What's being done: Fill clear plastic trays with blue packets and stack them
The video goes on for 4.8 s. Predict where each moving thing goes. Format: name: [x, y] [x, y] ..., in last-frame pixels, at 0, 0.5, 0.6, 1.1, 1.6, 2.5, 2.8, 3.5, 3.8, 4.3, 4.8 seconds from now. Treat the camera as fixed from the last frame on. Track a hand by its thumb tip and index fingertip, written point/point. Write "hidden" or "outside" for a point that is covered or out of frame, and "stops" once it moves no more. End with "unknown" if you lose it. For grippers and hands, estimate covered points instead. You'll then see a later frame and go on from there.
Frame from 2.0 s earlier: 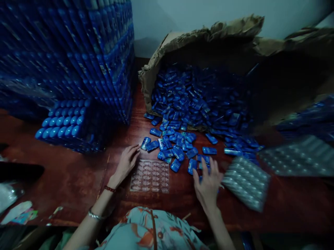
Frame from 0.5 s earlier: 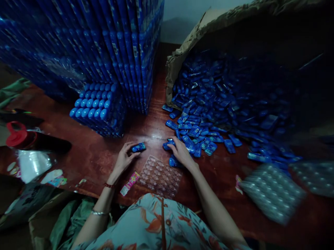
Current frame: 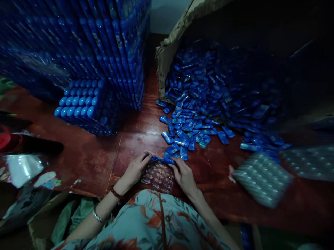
clear plastic tray: [158, 176] [158, 181] [157, 180] [155, 180] [159, 179] [159, 179] [159, 179] [159, 168] [158, 165] [161, 162] [161, 162]
blue packet: [156, 159] hidden hidden hidden [158, 146] stops
blue packet: [168, 161] [164, 162] [163, 163] [162, 165] [167, 148] stops
blue packet: hidden hidden hidden hidden hidden [149, 144] [150, 172] [156, 156] [155, 151] stops
blue packet: hidden hidden hidden hidden [168, 154] [169, 172] [165, 169] [169, 156] [166, 154] stops
blue packet: hidden hidden hidden hidden hidden hidden hidden hidden hidden [164, 130] [139, 141]
blue packet: hidden hidden hidden hidden hidden [187, 154] [187, 154] [187, 154] [187, 154] [187, 155] [187, 164]
left hand: [145, 162]/[153, 157] [145, 171]/[154, 164] [145, 169]/[154, 163] [150, 165]/[158, 163] [173, 144]/[174, 144] [150, 148]/[149, 141] [144, 175]/[147, 168] [156, 159]/[162, 156] [152, 156]/[160, 152] [168, 135]/[166, 125] [142, 144]/[143, 140]
right hand: [172, 165]/[169, 159] [167, 168]/[156, 161] [167, 168]/[157, 161] [166, 169]/[160, 160] [173, 157]/[169, 148] [174, 177]/[169, 170] [174, 176]/[165, 169] [170, 160]/[163, 156] [165, 159]/[160, 153] [188, 153]/[193, 151] [186, 165]/[187, 162]

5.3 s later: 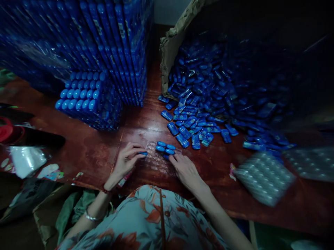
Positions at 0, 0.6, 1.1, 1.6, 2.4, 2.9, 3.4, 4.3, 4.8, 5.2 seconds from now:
blue packet: [143, 153] [153, 150] [158, 149] stops
blue packet: hidden hidden hidden [167, 116] [159, 122] [150, 156] [156, 153] stops
blue packet: hidden hidden [183, 141] [183, 140] [168, 159] [164, 157] [165, 157] [167, 156] stops
blue packet: hidden hidden hidden hidden hidden [170, 115] [170, 115] [170, 115] [149, 132] [131, 147]
blue packet: hidden hidden hidden hidden hidden [197, 141] [197, 141] [199, 140] [191, 162] [165, 162]
left hand: [144, 153]/[146, 151] [150, 156]/[158, 151] [157, 153]/[164, 151] [169, 127]/[167, 125] [159, 122]/[158, 120] [146, 158]/[150, 154] [151, 156]/[157, 154] [169, 134]/[171, 135] unknown
right hand: [178, 162]/[168, 158] [169, 157]/[167, 152] [171, 156]/[166, 149] [184, 144]/[187, 141] [172, 162]/[167, 157] [168, 159]/[163, 156] [166, 160]/[162, 155] [196, 146]/[198, 139] [191, 167]/[192, 159] [173, 168]/[166, 161]

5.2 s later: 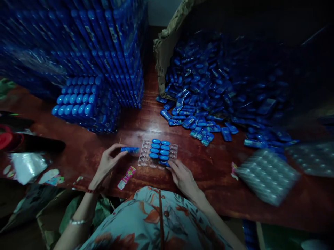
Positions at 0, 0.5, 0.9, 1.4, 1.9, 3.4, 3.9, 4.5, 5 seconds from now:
clear plastic tray: [158, 155] [159, 156] [160, 153] [164, 155] stops
blue packet: [129, 149] [153, 161] [154, 159] [157, 156] stops
blue packet: hidden hidden hidden hidden [182, 131] [154, 163] [154, 162] stops
blue packet: hidden hidden hidden hidden [189, 152] [166, 166] stops
blue packet: hidden hidden hidden hidden hidden [165, 121] [165, 121] [163, 122] [148, 134]
blue packet: hidden hidden hidden hidden [183, 140] [183, 140] [184, 137] [194, 145] [191, 152]
left hand: [128, 151]/[127, 148] [148, 166]/[154, 162] [154, 164]/[160, 161] [172, 136]/[174, 134] [175, 131]/[182, 128] [151, 170]/[161, 164] [177, 155]/[178, 140] [162, 123]/[162, 121] [145, 133]/[146, 132]
right hand: [172, 169]/[165, 162] [163, 167]/[159, 166] [164, 166]/[160, 158] [198, 133]/[201, 126] [194, 146]/[199, 137] [164, 173]/[159, 166] [181, 138]/[186, 131] [191, 146]/[191, 141] [193, 150]/[193, 145]

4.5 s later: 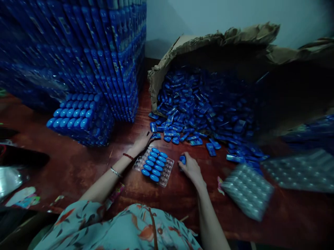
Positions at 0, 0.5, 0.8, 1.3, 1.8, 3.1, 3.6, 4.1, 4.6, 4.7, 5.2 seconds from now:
blue packet: [155, 136] [139, 147] [142, 144] [145, 146] hidden [141, 150] stops
blue packet: [183, 160] [180, 166] [177, 168] [178, 162] hidden [166, 155] stops
blue packet: hidden hidden hidden hidden hidden [126, 145] [139, 156] stops
blue packet: hidden hidden hidden hidden hidden [181, 171] [166, 163] [164, 162] [166, 160] stops
blue packet: hidden hidden hidden hidden hidden hidden hidden hidden [161, 128] [157, 132] [118, 155]
blue packet: hidden hidden hidden hidden hidden hidden hidden [175, 140] [177, 140] [181, 146] [177, 176]
left hand: [154, 138]/[154, 135] [137, 147]/[138, 146] [140, 145]/[141, 144] [141, 150]/[145, 151] [142, 149]/[146, 151] [126, 142]/[126, 139] [137, 158]/[142, 155] [138, 154]/[145, 150] [161, 134]/[162, 131] [156, 133]/[157, 131] [117, 154]/[118, 147]
right hand: [180, 160]/[180, 155] [182, 165]/[182, 159] [179, 169]/[180, 163] [182, 159]/[181, 161] [173, 159]/[165, 157] [184, 172]/[183, 168] [174, 167]/[168, 164] [167, 164]/[164, 157] [176, 148]/[174, 140] [179, 154]/[177, 146] [182, 177]/[183, 172]

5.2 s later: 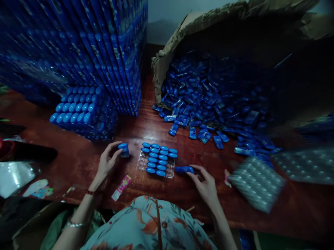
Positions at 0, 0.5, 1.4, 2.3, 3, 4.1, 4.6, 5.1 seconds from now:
blue packet: [124, 149] [142, 155] [144, 152] stops
blue packet: [184, 169] [171, 161] [172, 156] stops
blue packet: hidden hidden hidden [173, 129] [162, 126] [141, 158] [155, 151] [155, 151]
blue packet: [193, 133] [193, 133] [193, 133] [193, 133] [193, 165] [171, 161] [173, 159] [178, 161]
blue packet: hidden hidden hidden hidden [161, 116] [161, 116] [161, 116] [156, 120]
left hand: [123, 148]/[122, 142] [139, 156]/[143, 152] [141, 156]/[151, 152] [143, 152]/[150, 147] [162, 131]/[166, 126] [141, 162]/[150, 159] [138, 142]/[145, 136] [156, 123]/[155, 122]
right hand: [189, 170]/[189, 166] [181, 165]/[172, 161] [178, 160]/[169, 154] [188, 148]/[184, 142] [193, 167]/[192, 162] [178, 166]/[171, 161] [177, 159]/[173, 154] [176, 136]/[177, 129]

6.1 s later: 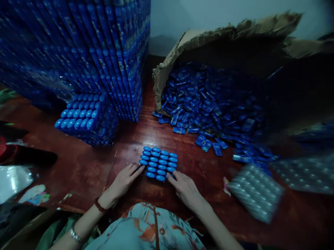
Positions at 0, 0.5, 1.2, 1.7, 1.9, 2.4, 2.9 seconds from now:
clear plastic tray: [157, 165] [159, 164] [167, 162] stops
blue packet: [140, 167] [144, 163] [153, 162] stops
blue packet: [170, 176] [170, 175] [180, 173] stops
blue packet: hidden hidden [179, 139] [175, 138] [157, 136] [136, 163] [150, 168]
blue packet: hidden hidden [188, 144] [196, 148] [205, 176] [179, 180] [178, 178]
left hand: [135, 174]/[145, 166] [136, 171]/[150, 168] [152, 148]/[159, 145] [175, 141]/[178, 134] [156, 136]/[156, 134] [132, 164]/[131, 160] [143, 172]/[154, 168]
right hand: [179, 182]/[166, 175] [175, 176]/[171, 170] [193, 139]/[191, 135] [192, 150]/[195, 145] [201, 169]/[202, 166] [185, 187]/[177, 180] [183, 183]/[172, 179]

